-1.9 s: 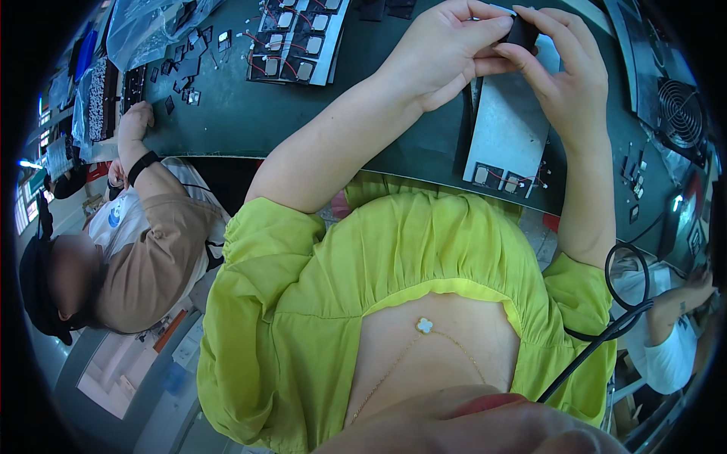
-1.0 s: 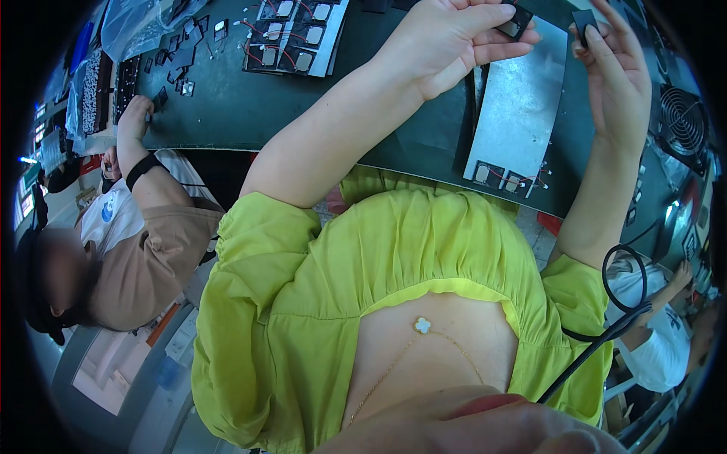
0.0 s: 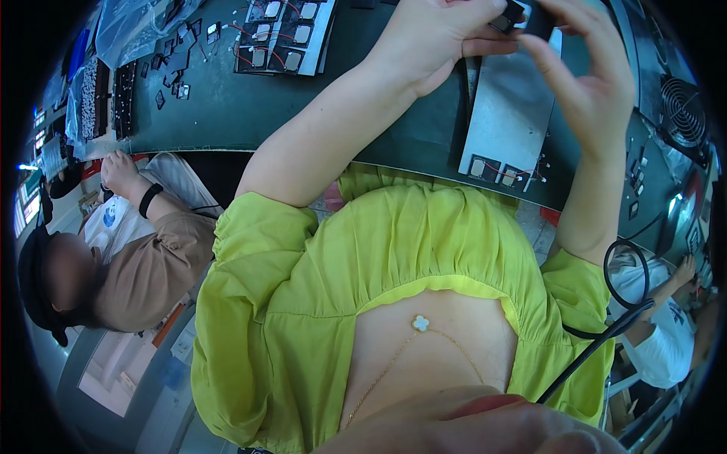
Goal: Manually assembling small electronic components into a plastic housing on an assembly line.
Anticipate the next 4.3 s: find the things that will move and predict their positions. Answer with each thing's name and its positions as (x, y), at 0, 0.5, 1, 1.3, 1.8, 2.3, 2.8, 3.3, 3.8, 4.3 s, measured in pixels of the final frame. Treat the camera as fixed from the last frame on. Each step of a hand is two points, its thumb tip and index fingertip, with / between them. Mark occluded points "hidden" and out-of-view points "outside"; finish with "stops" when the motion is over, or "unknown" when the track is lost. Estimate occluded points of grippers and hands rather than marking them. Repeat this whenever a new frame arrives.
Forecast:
small black wired speaker module: (508, 16) (521, 17) (520, 22) (534, 20) (590, 52) hidden hidden hidden hidden hidden
black square plastic cover: (541, 22) (533, 17) (523, 22) (536, 22) (590, 52) (609, 99) hidden hidden hidden hidden
small black wired speaker module: (511, 176) (511, 176) (511, 176) (511, 176) (511, 176) (511, 176) (562, 129) (555, 95) stops
left hand: (501, 2)/(504, 2) (515, 5)/(531, 6) (508, 19)/(519, 12) (510, 23)/(518, 9) (518, 37)/(529, 29) (538, 55)/(541, 51) (559, 97)/(562, 101) (562, 84)/(567, 77) (553, 88)/(558, 83) (560, 86)/(566, 83)
right hand: (534, 38)/(543, 10) (521, 39)/(537, 6) (511, 34)/outside (535, 35)/(553, 10) (587, 53)/(587, 51) (542, 180)/(545, 159) (585, 121)/(585, 116) (572, 90)/(572, 84) (567, 85)/(572, 90) (566, 81)/(572, 88)

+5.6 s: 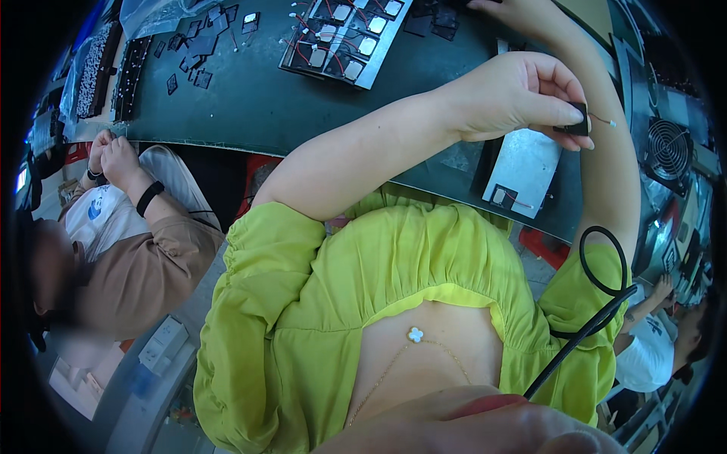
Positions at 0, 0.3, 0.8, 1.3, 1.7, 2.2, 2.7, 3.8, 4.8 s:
small black wired speaker module: (571, 118) (567, 105) (564, 81) (527, 45) (542, 55) (548, 59) (547, 69) (560, 63) hidden
left hand: (578, 123)/(583, 111) (570, 102)/(575, 92) (563, 76)/(568, 68) (534, 27)/(534, 24) (537, 25)/(543, 27) (543, 42)/(555, 38) (547, 55)/(560, 48) (533, 56)/(538, 44) (520, 33)/(528, 33)
right hand: (487, 3)/outside (487, 6)/outside (542, 7)/outside (551, 64)/(564, 36) (539, 64)/(552, 34) (546, 70)/(555, 40) (544, 79)/(551, 51) (561, 77)/(580, 57) (622, 129)/(621, 119)

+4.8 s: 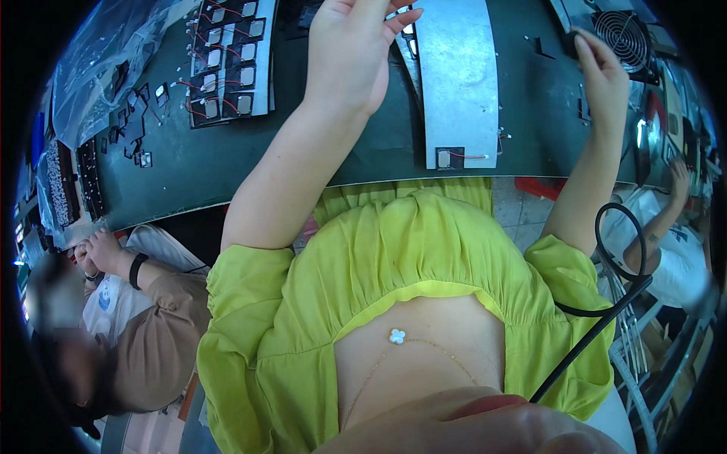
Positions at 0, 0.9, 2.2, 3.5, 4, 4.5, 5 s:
small black wired speaker module: (449, 158) (449, 158) (475, 79) (471, 74) (467, 71) (461, 65) (460, 50)
left hand: outside outside (471, 71)/(479, 73) (481, 72)/(484, 62) (475, 67)/(476, 57) (460, 65)/(462, 56) (464, 52)/(466, 40)
right hand: (572, 36)/(567, 26) (541, 54)/(538, 37) (491, 83)/(496, 72) (485, 70)/(488, 69) (504, 67)/(506, 68) (557, 83)/(556, 77) (595, 21)/(590, 7)

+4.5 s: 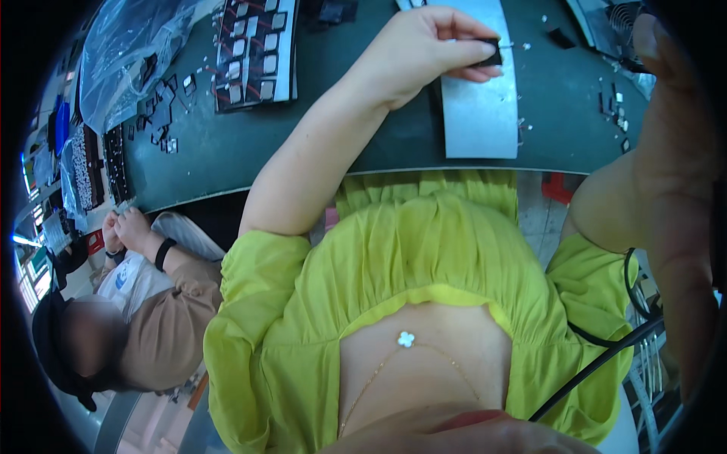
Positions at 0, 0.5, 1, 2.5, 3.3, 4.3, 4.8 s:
small black wired speaker module: (486, 52) (483, 34) (466, 14) outside outside outside (562, 38)
black square plastic cover: hidden hidden outside outside outside outside (562, 38)
left hand: (484, 53)/(486, 44) (488, 38)/(489, 27) (473, 17)/(474, 4) outside outside (441, 6)/outside outside
right hand: (583, 72)/(582, 66) (613, 6)/outside outside (467, 2)/outside (477, 16)/(488, 1) (461, 4)/outside (575, 50)/(573, 35)

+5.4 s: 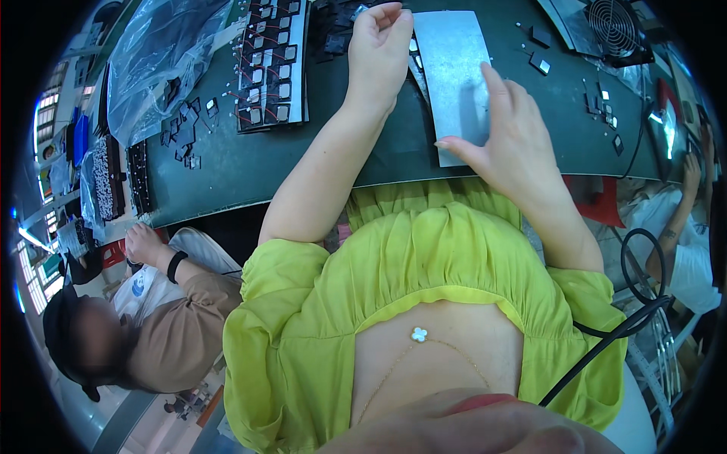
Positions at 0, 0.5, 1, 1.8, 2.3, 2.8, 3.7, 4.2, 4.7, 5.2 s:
small black wired speaker module: (540, 64) (540, 64) (540, 64) (545, 64) (543, 36) hidden hidden hidden hidden hidden
black square plastic cover: (540, 64) (540, 64) (540, 64) (545, 64) (543, 36) hidden hidden hidden hidden hidden
rectangular silver metal plate: (458, 85) (491, 79) (606, 30) hidden hidden hidden hidden hidden hidden hidden
small black wired speaker module: hidden hidden (430, 19) (430, 19) (430, 19) (430, 19) (435, 21) (433, 30) (445, 33) (446, 39)
left hand: (403, 15)/(403, 10) (409, 23)/(403, 12) (412, 26)/(405, 14) (413, 27)/(415, 17) (404, 19)/(404, 10) (398, 18)/(395, 8) (431, 17)/(430, 7) (434, 27)/(433, 14) (441, 33)/(440, 24) unknown
right hand: (456, 131)/(485, 67) (521, 82)/(530, 53) (621, 48)/(601, 31) (550, 72)/(552, 63) (553, 38)/(554, 25) (511, 34)/(514, 19) (468, 21)/(464, 17) (460, 29)/(460, 28) (452, 31)/(457, 32) (466, 34)/(469, 32)

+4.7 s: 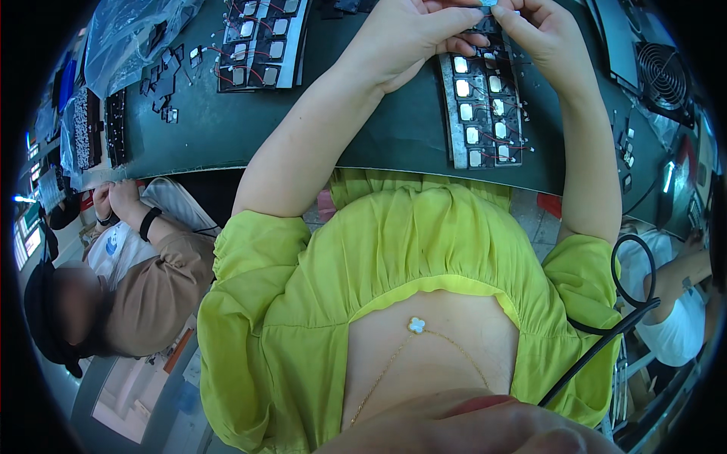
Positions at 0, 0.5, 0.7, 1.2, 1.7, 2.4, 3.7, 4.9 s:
small black wired speaker module: (484, 19) (481, 26) (482, 27) (483, 29) (480, 31) (479, 0) (451, 6) (474, 6)
black square plastic cover: hidden hidden hidden hidden hidden hidden (511, 6) (482, 6)
right hand: (488, 18)/(492, 21) (502, 26)/(506, 24) (501, 27)/(505, 25) (497, 31)/(501, 30) (490, 25)/(498, 26) outside (502, 34)/(501, 15) (464, 25)/(502, 0)

